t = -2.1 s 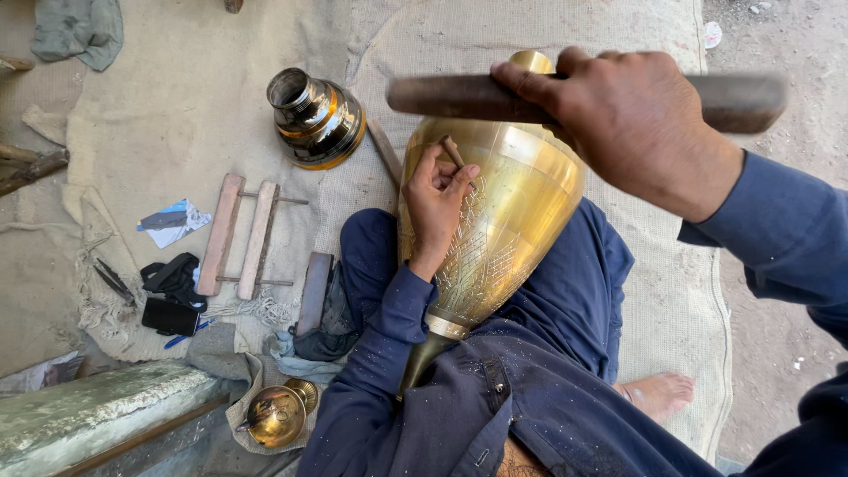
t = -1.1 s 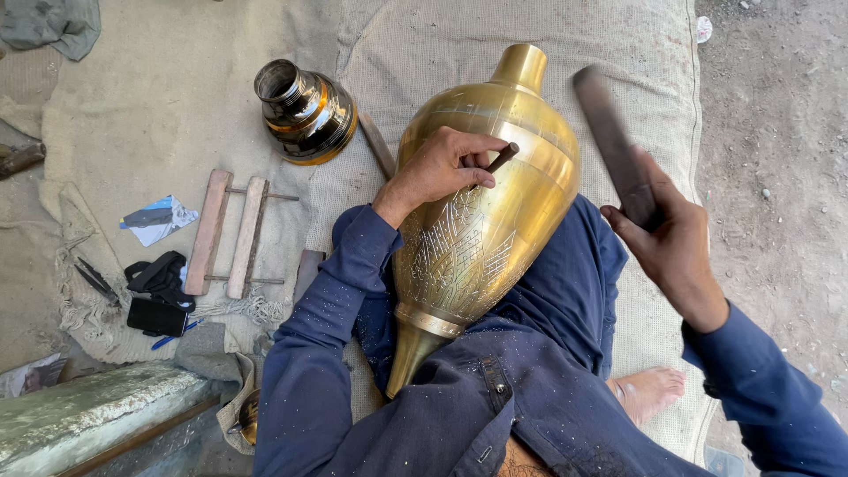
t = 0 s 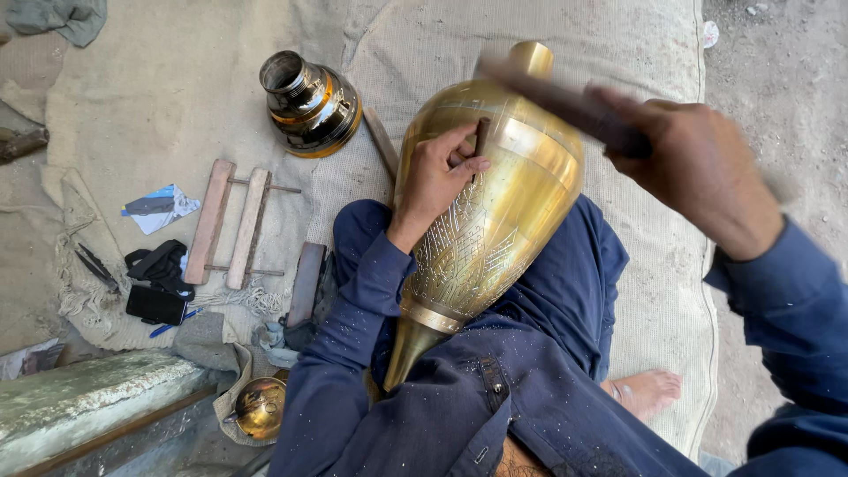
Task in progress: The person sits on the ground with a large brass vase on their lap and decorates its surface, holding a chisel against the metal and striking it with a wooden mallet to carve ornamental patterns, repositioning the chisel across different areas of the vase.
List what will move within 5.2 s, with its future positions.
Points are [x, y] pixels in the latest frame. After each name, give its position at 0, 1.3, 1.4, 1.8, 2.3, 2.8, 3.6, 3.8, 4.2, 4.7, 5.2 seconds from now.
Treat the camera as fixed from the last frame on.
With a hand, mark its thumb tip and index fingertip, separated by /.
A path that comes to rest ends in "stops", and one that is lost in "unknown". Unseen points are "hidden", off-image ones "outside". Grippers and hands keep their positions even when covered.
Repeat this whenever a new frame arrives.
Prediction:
small metal chisel: [480, 144] [481, 190] [480, 187] [473, 183] [459, 185] [446, 193] [482, 190] [485, 193] [496, 199] [500, 215] [456, 188]
dark wooden mallet stick: [629, 130] [599, 207] [600, 180] [590, 164] [587, 151] [615, 168] [617, 209] [613, 220] [599, 243] [610, 269] [597, 228]
left hand: [494, 157]/[487, 113] [489, 208]/[498, 159] [489, 209]/[496, 158] [483, 200]/[479, 155] [472, 201]/[452, 164] [463, 201]/[437, 173] [487, 208]/[488, 168] [487, 213]/[494, 173] [491, 220]/[508, 181] [490, 227]/[515, 204] [470, 204]/[456, 167]
right hand: [606, 159]/[592, 92] [585, 229]/[594, 167] [581, 221]/[611, 147] [581, 204]/[580, 129] [565, 182]/[526, 117] [571, 197]/[540, 140] [603, 239]/[592, 180] [608, 249]/[600, 192] [593, 276]/[605, 222] [590, 287]/[629, 242] [597, 249]/[592, 193]

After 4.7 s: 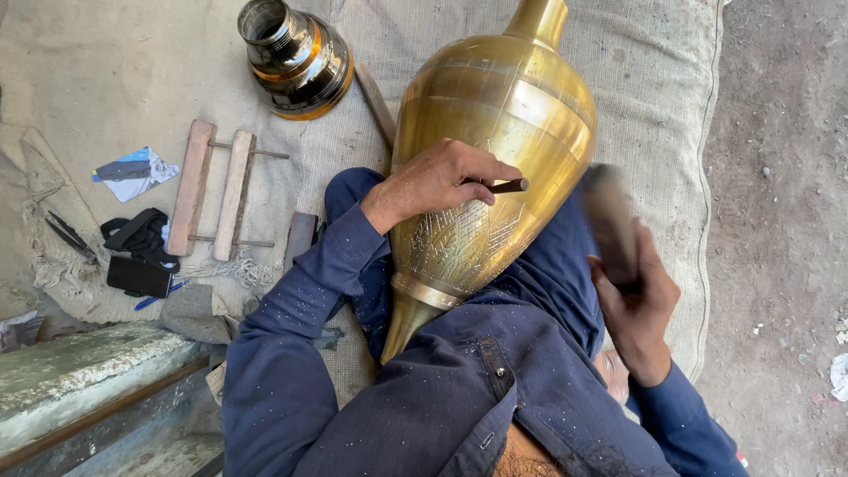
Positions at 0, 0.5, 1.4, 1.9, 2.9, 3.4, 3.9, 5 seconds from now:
small metal chisel: [504, 187] [458, 157] [453, 161] [468, 161] [450, 177] [491, 170] [501, 175] [497, 177]
dark wooden mallet stick: [616, 245] [604, 202] [576, 120] [622, 152] [606, 164] [600, 190] [612, 202] [599, 198]
left hand: [492, 200]/[520, 176] [471, 175]/[458, 134] [469, 173]/[449, 141] [480, 179]/[467, 139] [468, 184]/[443, 158] [495, 188]/[504, 141] [497, 195]/[516, 153] [495, 196]/[510, 159]
right hand: [593, 264]/[639, 218] [602, 224]/[603, 165] [553, 151]/[513, 82] [587, 186]/[560, 124] [568, 199]/[538, 136] [588, 224]/[612, 151] [596, 243]/[627, 184] [582, 245]/[609, 182]

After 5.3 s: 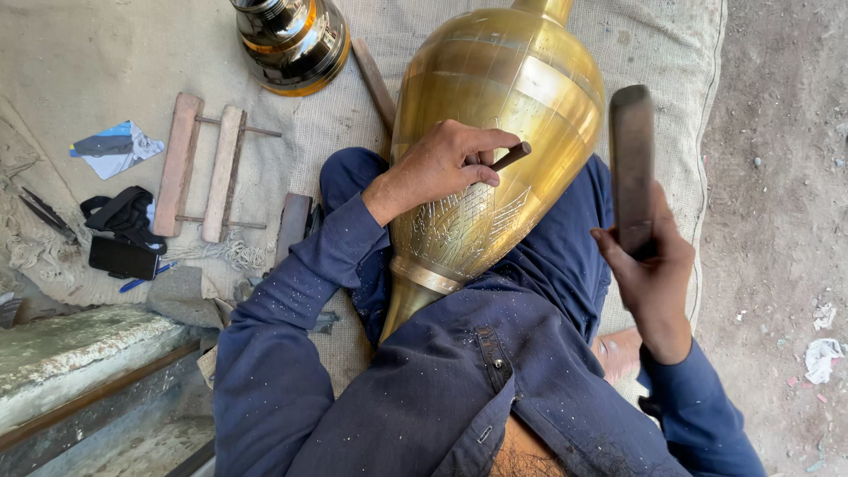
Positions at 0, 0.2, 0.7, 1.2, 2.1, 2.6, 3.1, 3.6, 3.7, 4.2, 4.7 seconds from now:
small metal chisel: [506, 160] [507, 166] [398, 78] [466, 89] [484, 75] [493, 76] [499, 79] [485, 83] [485, 83] [495, 84] [509, 87]
dark wooden mallet stick: [633, 189] [634, 201] [588, 226] [593, 152] [649, 9] [693, 64] [668, 38] [680, 43] [652, 15] [693, 59] [661, 87]
left hand: [497, 182]/[520, 140] [499, 183]/[524, 149] [417, 78]/[399, 45] [485, 92]/[461, 58] [508, 82]/[480, 27] [513, 92]/[499, 30] [518, 94]/[506, 29] [505, 96]/[484, 47] [507, 93]/[482, 42] [513, 101]/[500, 41] [519, 109]/[520, 46]
right hand: [596, 231]/[646, 171] [594, 239]/[651, 187] [567, 261]/[605, 209] [586, 191]/[610, 126] [614, 52]/outside [636, 91]/[622, 12] [633, 89]/outside [620, 71]/outside [606, 65]/outside [640, 100]/[630, 12] [633, 129]/[649, 45]

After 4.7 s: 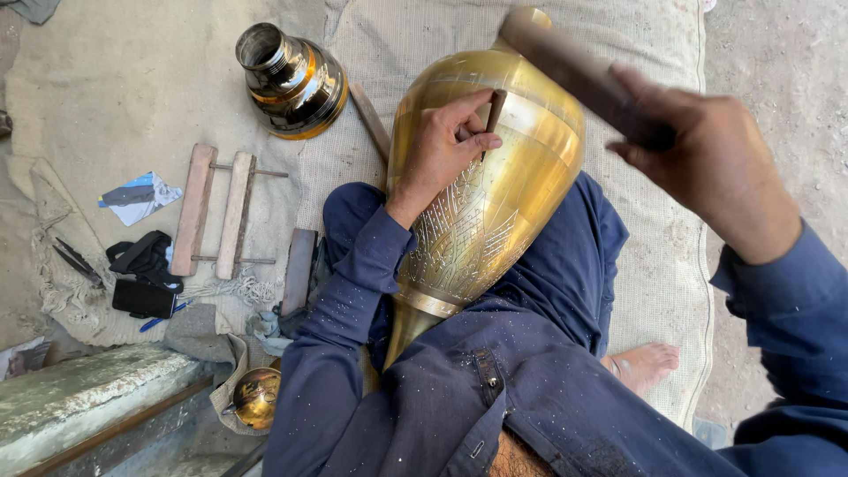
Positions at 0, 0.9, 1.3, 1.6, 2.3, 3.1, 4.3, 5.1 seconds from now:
small metal chisel: [493, 118] [498, 111] [515, 125] [518, 132] [512, 124] [499, 114] [500, 121] [473, 113]
dark wooden mallet stick: [629, 109] [587, 205] [601, 185] [654, 173] [604, 162] [639, 120] [620, 152] [658, 80]
left hand: [505, 138]/[500, 81] [508, 131]/[524, 80] [507, 145]/[538, 105] [507, 148]/[540, 116] [506, 142]/[533, 102] [506, 137]/[521, 82] [505, 143]/[523, 93] [489, 127]/[478, 79]
right hand: [610, 149]/[613, 72] [573, 243]/[616, 185] [575, 220]/[623, 177] [606, 196]/[650, 165] [591, 201]/[617, 142] [615, 164]/[645, 89] [595, 182]/[610, 115] [610, 118]/[587, 48]

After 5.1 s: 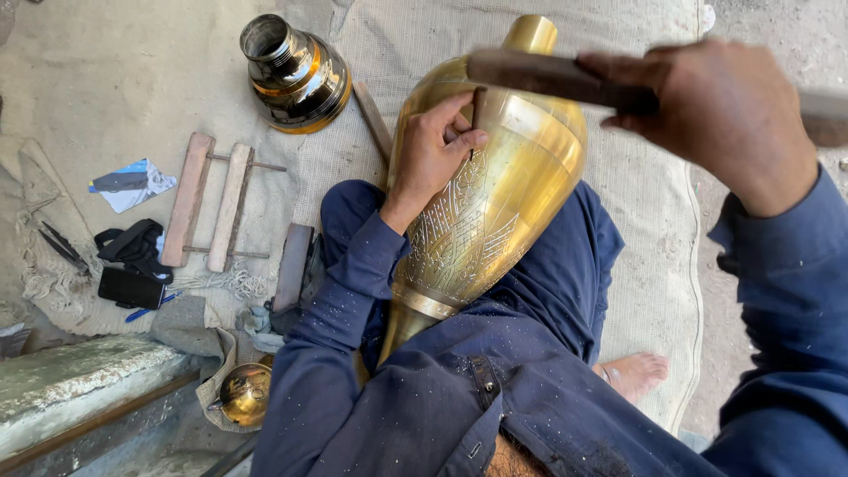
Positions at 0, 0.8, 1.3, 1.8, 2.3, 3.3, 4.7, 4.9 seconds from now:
small metal chisel: [477, 115] [360, 150] [362, 173] [367, 182] [369, 190] [392, 108] [531, 157] [530, 155]
dark wooden mallet stick: [662, 91] [626, 143] hidden hidden hidden [621, 272] [621, 232] [612, 225]
left hand: [493, 130]/[485, 82] [378, 142]/[352, 124] [369, 142]/[376, 142] [380, 157]/[378, 161] [378, 173]/[374, 175] [412, 136]/[406, 106] [519, 172]/[556, 146] [519, 170]/[555, 147]
right hand: [613, 127]/[594, 56] [592, 169]/[631, 123] [627, 204]/[650, 195] [618, 76]/[545, 77] [635, 86]/[548, 77] [611, 259]/[631, 258] [583, 250]/[622, 223] [578, 244]/[634, 208]

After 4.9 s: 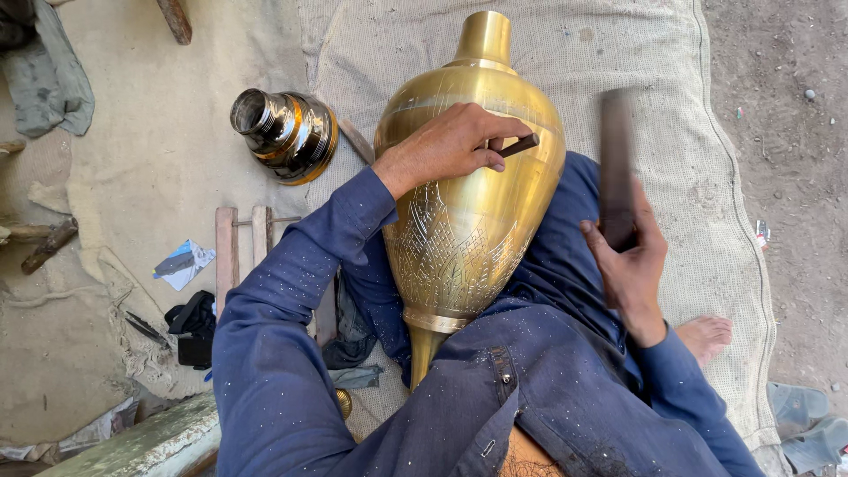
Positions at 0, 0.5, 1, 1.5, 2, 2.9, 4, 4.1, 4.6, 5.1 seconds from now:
small metal chisel: [511, 148] [506, 144] [497, 140] [486, 139] [484, 137] [481, 141] [466, 146] [453, 140] [474, 147] [477, 148]
dark wooden mallet stick: [616, 196] [619, 179] [603, 178] [614, 151] [616, 143] [620, 164] [600, 165] [610, 197] [590, 190] [618, 125]
left hand: [504, 166]/[534, 134] [501, 164]/[522, 124] [497, 162]/[509, 121] [489, 159]/[495, 115] [490, 157]/[492, 112] [489, 162]/[487, 120] [478, 166]/[469, 123] [467, 157]/[453, 121] [484, 167]/[477, 121] [485, 169]/[480, 124]
right hand: [586, 224]/[635, 173] [584, 218]/[638, 156] [591, 218]/[607, 150] [599, 192]/[621, 115] [599, 191]/[611, 115] [602, 202]/[591, 133] [576, 208]/[608, 145] [562, 227]/[578, 201] [581, 221]/[605, 203] [594, 184]/[623, 165]

